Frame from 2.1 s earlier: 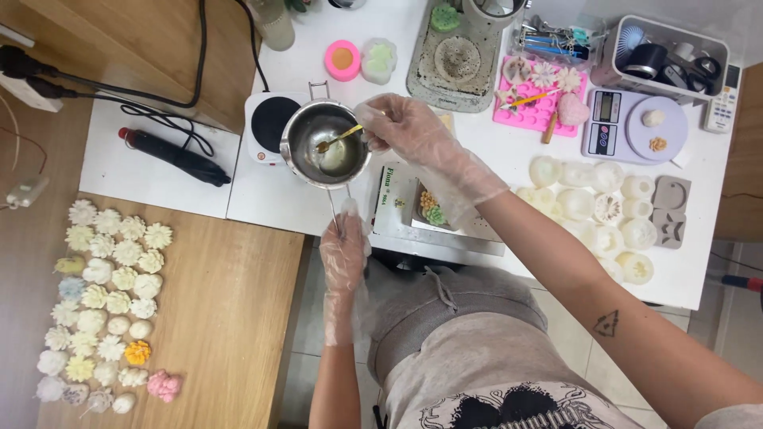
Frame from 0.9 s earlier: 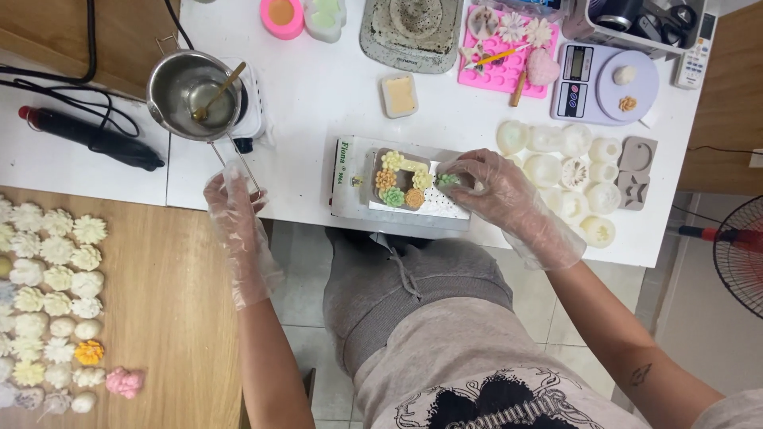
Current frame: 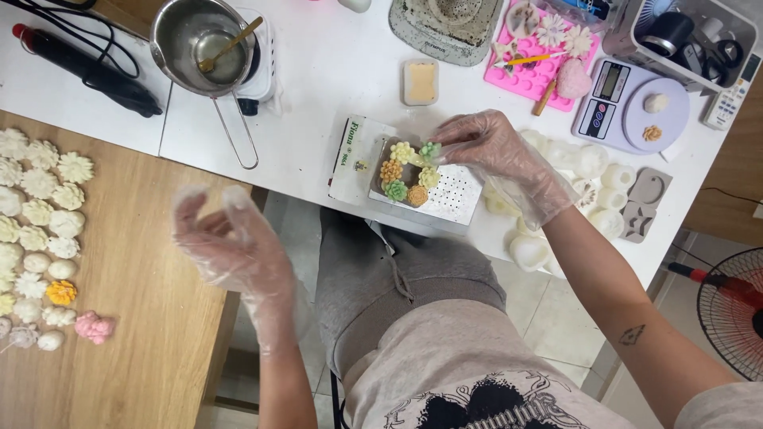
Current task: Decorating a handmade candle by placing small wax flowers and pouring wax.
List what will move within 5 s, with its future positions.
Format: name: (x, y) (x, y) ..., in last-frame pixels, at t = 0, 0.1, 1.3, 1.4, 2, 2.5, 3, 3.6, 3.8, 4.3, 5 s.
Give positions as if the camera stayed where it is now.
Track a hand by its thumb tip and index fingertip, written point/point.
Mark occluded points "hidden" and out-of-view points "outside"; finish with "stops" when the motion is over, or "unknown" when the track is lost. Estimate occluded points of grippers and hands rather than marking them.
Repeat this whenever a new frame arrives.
green wax succulent: (430, 151) (430, 149) (421, 159) (419, 160) (419, 159) (465, 154) stops
left hand: (216, 194)/(181, 202) (295, 195)/(261, 186) (428, 205)/(384, 160) (428, 204)/(383, 158) (430, 205)/(384, 158) (432, 210)/(385, 154) (427, 210)/(390, 159) (430, 209)/(387, 157) (432, 205)/(394, 156) (429, 203)/(397, 155) (433, 198)/(384, 147)
right hand: (444, 162)/(434, 140) (446, 161)/(437, 138) (434, 162)/(430, 149) (434, 163)/(428, 149) (433, 163)/(427, 145) (463, 147)/(444, 148) (445, 186)/(431, 165) (449, 186)/(432, 166) (446, 186)/(430, 168) (446, 183)/(430, 167) (513, 161)/(521, 136)

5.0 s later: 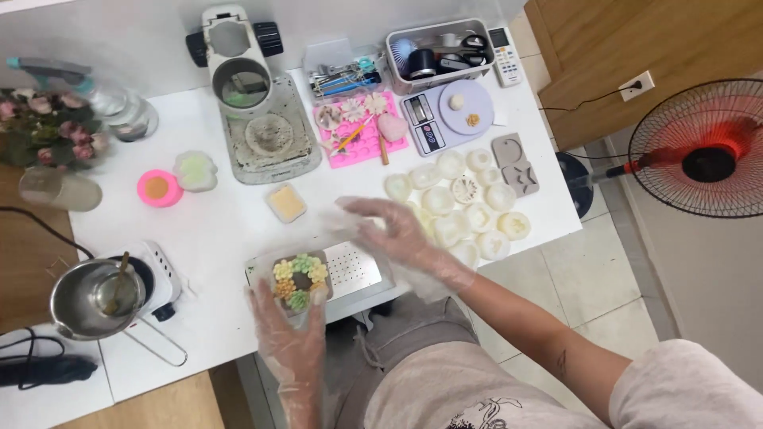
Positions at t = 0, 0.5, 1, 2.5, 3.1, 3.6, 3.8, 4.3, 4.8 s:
small orange wax flower: (472, 119) hidden hidden (329, 266) (332, 290) (356, 315) (359, 313) (323, 273) (312, 276)
left hand: (320, 293)/(258, 280) (311, 316)/(239, 322) (300, 334)/(227, 361) (294, 326)/(245, 309) (311, 299)/(314, 283) (342, 319)/(341, 305) (345, 320)/(340, 303) (312, 337)/(295, 318) (299, 346)/(287, 325)
right hand: (357, 228)/(349, 206) (475, 106)/(493, 95) (464, 104)/(476, 98) (332, 281)/(324, 252) (342, 303)/(334, 276) (363, 334)/(353, 299) (367, 332)/(354, 298) (327, 290)/(321, 261) (321, 290)/(307, 264)

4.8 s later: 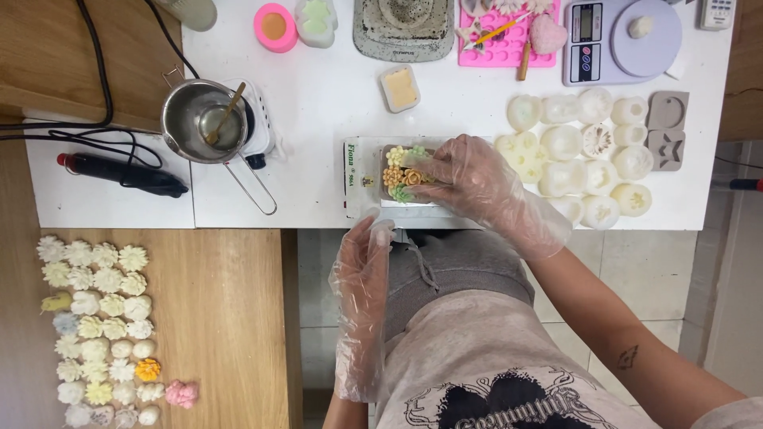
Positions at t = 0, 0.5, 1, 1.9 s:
left hand: (384, 239)/(374, 216) (385, 236)/(377, 216) (384, 232)/(377, 214) (403, 224)/(368, 193)
right hand: (417, 194)/(413, 162) (416, 195)/(412, 159) (421, 199)/(417, 159) (508, 157)/(486, 180)

